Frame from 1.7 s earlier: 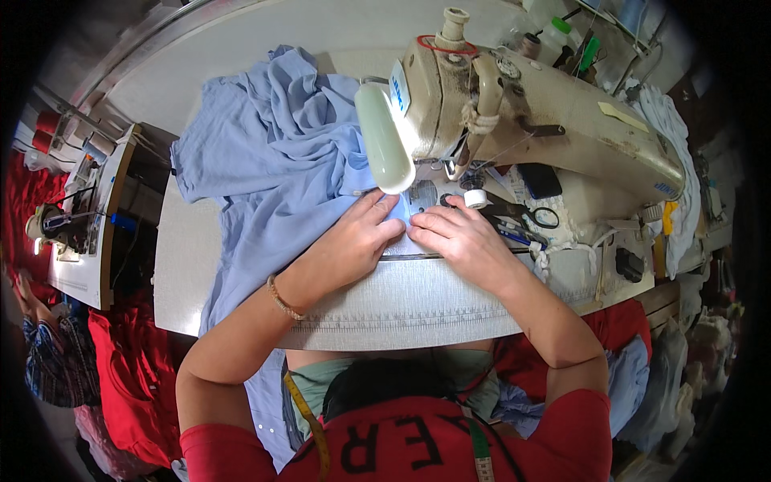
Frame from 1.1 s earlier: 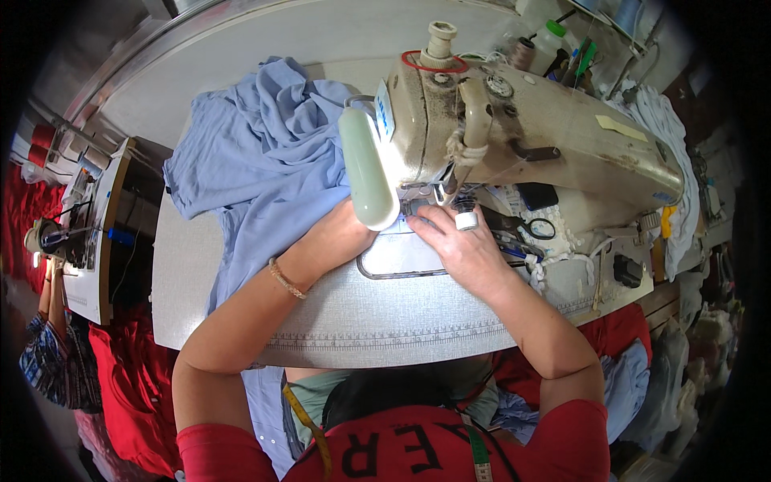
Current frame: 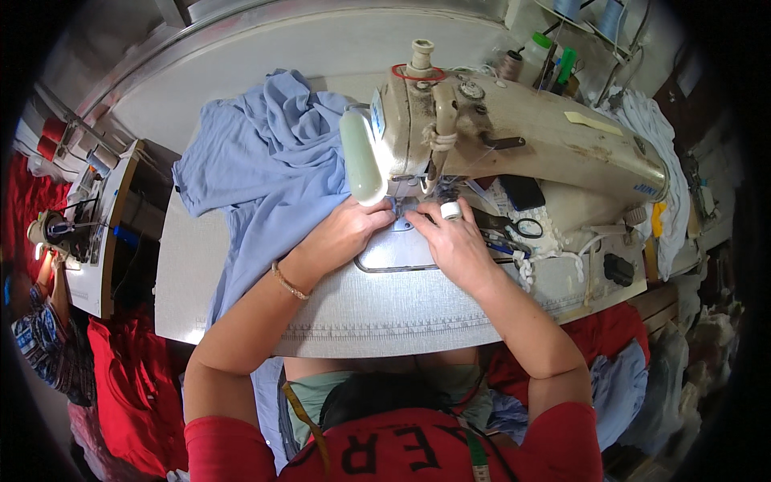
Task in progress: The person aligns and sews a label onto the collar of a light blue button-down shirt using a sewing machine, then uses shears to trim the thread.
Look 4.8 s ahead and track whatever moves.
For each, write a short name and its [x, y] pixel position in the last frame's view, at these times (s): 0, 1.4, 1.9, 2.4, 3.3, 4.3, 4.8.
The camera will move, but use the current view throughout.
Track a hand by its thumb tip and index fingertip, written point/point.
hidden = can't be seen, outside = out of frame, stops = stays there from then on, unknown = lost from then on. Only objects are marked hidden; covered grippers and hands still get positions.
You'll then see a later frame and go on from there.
light blue button-down shirt: [271, 175] [269, 177] [270, 177] [270, 176] [270, 177] [269, 177] [243, 192]
left hand: [383, 227]/[393, 217] [381, 224]/[393, 214] [378, 222]/[393, 214] [382, 226]/[392, 218] [381, 225]/[392, 220] [386, 224]/[391, 195] [321, 243]/[305, 207]
right hand: [435, 232]/[412, 214] [591, 245]/[604, 221] [592, 247]/[598, 225] [587, 248]/[589, 227] [593, 244]/[603, 221] [666, 182]/[658, 173] [639, 192]/[645, 176]

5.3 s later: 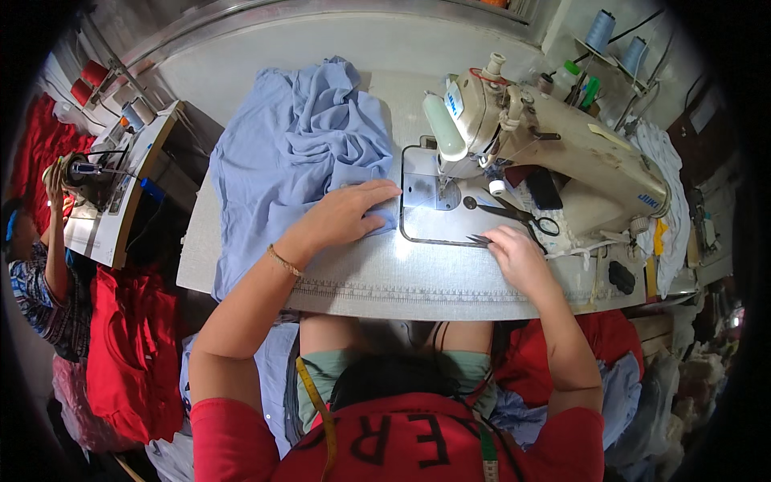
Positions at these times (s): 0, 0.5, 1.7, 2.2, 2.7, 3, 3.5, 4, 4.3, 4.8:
small black and blue thread snips: [484, 241] [414, 219] [430, 228] [439, 223] [424, 233] [431, 223] [416, 236] [414, 229] [423, 223] [471, 231]
left hand: [380, 219]/[394, 193] [383, 230]/[387, 218] [407, 230]/[405, 231] [404, 228]/[401, 223] [401, 233]/[399, 230] [405, 227]/[405, 230] [401, 224]/[403, 228] [403, 225]/[402, 227] [402, 223]/[398, 231] [400, 269]/[396, 267]
right hand: [493, 245]/[487, 236] [418, 232]/[425, 219] [416, 242]/[418, 232] [415, 231]/[418, 228] [411, 240]/[418, 231] [411, 230]/[416, 226] [420, 249]/[432, 241] [418, 242]/[429, 237] [428, 231]/[438, 227] [460, 238]/[469, 221]

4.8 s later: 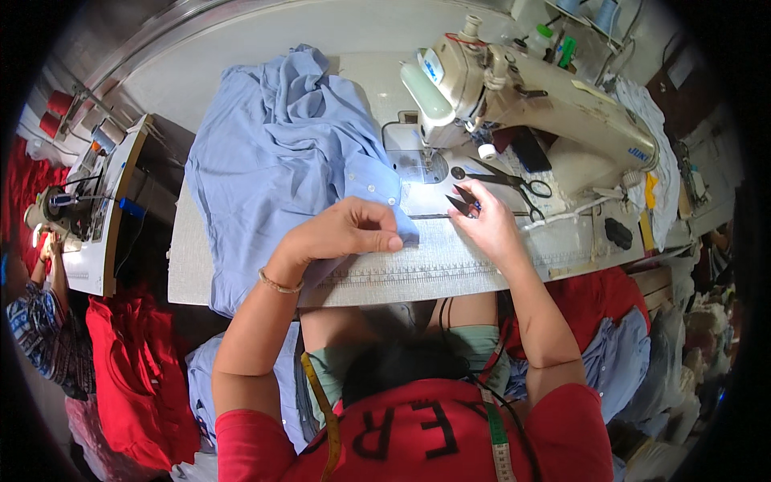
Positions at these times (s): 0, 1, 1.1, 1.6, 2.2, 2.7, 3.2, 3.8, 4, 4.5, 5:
light blue button-down shirt: [289, 163] [293, 180] [292, 183] [290, 180] [289, 181] [288, 180] [285, 182] [285, 184] [285, 183] [289, 184] [289, 191]
small black and blue thread snips: [464, 202] [442, 212] [447, 214] [446, 232] [430, 233] [447, 230] [427, 235] [421, 229] [422, 229] [483, 186] [500, 198]
left hand: [396, 249]/[391, 249] [395, 254]/[386, 243] [402, 244]/[391, 250] [398, 228]/[396, 240] [402, 229]/[398, 236] [398, 229]/[399, 236] [403, 231]/[403, 236] [403, 233]/[404, 235] [402, 231]/[405, 235] [406, 240]/[413, 249] [320, 255]/[303, 234]
right hand: [452, 211]/[459, 192] [409, 229]/[413, 209] [408, 229]/[415, 209] [429, 246]/[430, 228] [424, 243]/[434, 232] [431, 239]/[435, 235] [418, 247]/[410, 240] [417, 243]/[407, 240] [420, 240]/[415, 244] [482, 204]/[485, 179] [415, 264]/[404, 253]

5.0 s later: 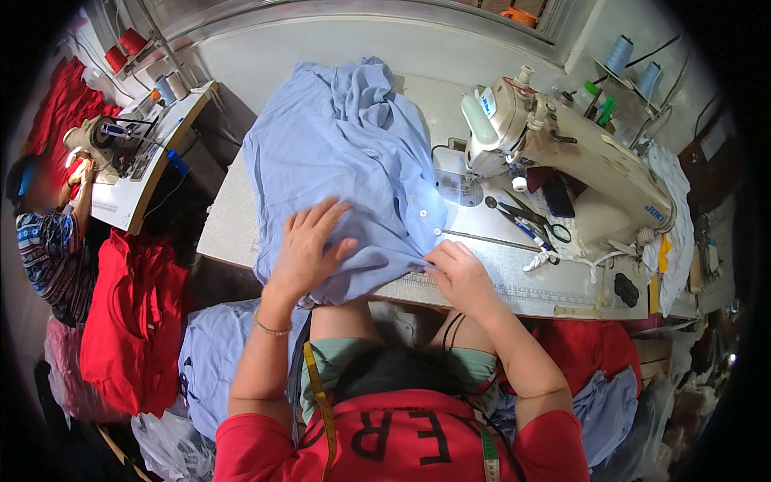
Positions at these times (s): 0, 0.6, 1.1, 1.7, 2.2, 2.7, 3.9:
light blue button-down shirt: [341, 181] [331, 204] [296, 211] [215, 219] [143, 296] [338, 434] [395, 273]
left hand: [356, 242]/[345, 221] [331, 208]/[340, 193] [377, 189]/[379, 177] outside/[121, 11] unknown
right hand: [437, 274]/[429, 261] [456, 288]/[445, 281] [405, 309]/[395, 302] [308, 273]/[305, 235] [363, 260]/[351, 230] unknown

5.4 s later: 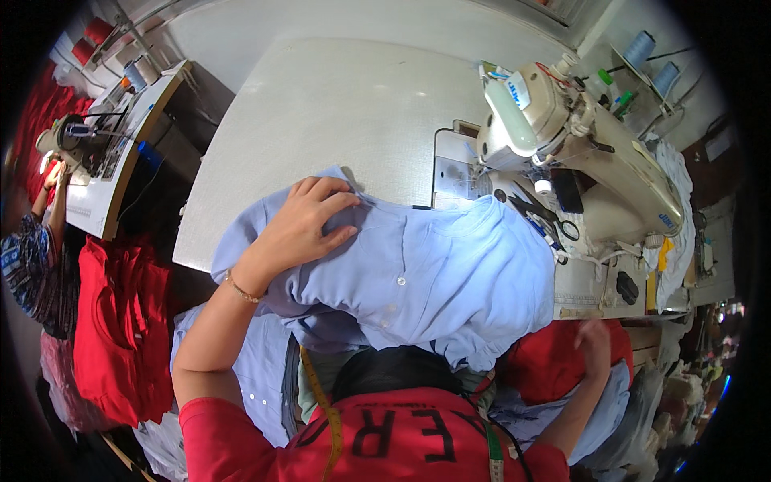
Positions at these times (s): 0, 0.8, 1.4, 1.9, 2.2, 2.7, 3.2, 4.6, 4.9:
light blue button-down shirt: [398, 271] [392, 271] [397, 272] [415, 282] [416, 281] [407, 280] [409, 278] [402, 274] [399, 276]
left hand: [348, 231]/[353, 205] [345, 202]/[345, 202] [297, 171]/[306, 177] [352, 242]/[348, 220] [332, 237]/[333, 209] [358, 259]/[355, 211] [347, 260]/[371, 240] [389, 304]/[394, 264] [374, 308]/[377, 283]
right hand: [585, 327]/[585, 330] [428, 280]/[428, 258] [430, 274]/[428, 256] [433, 274]/[431, 254] [455, 253]/[452, 236] [426, 241]/[431, 225] [414, 219]/[413, 208] [400, 215]/[393, 209] [401, 214]/[388, 216]

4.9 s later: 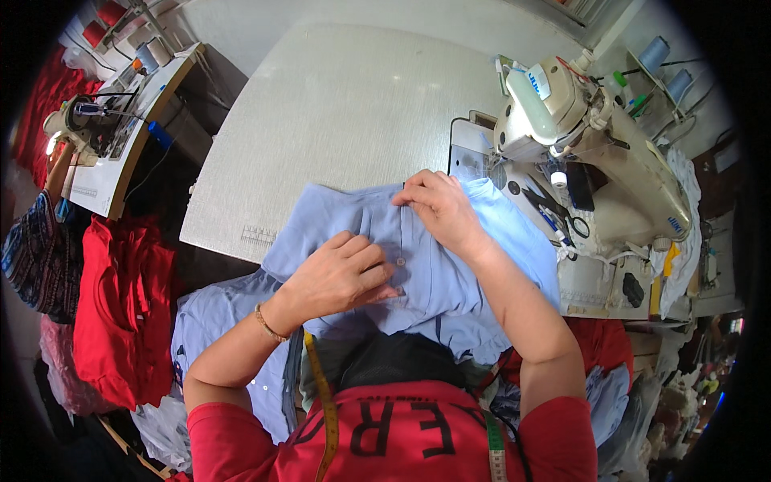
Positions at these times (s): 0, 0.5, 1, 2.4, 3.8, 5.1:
light blue button-down shirt: [410, 263] [411, 266] [414, 267] [413, 262] [372, 246] [359, 290]
left hand: [383, 294]/[387, 268] [395, 298]/[403, 271] [396, 298]/[401, 277] [344, 314]/[337, 302] [252, 237]/[229, 232] [136, 238]/[142, 215]
right hand: [413, 201]/[401, 202] [410, 203]/[401, 193] [409, 195]/[405, 188] [427, 175]/[414, 165] [536, 240]/[532, 225] [572, 324]/[556, 304]

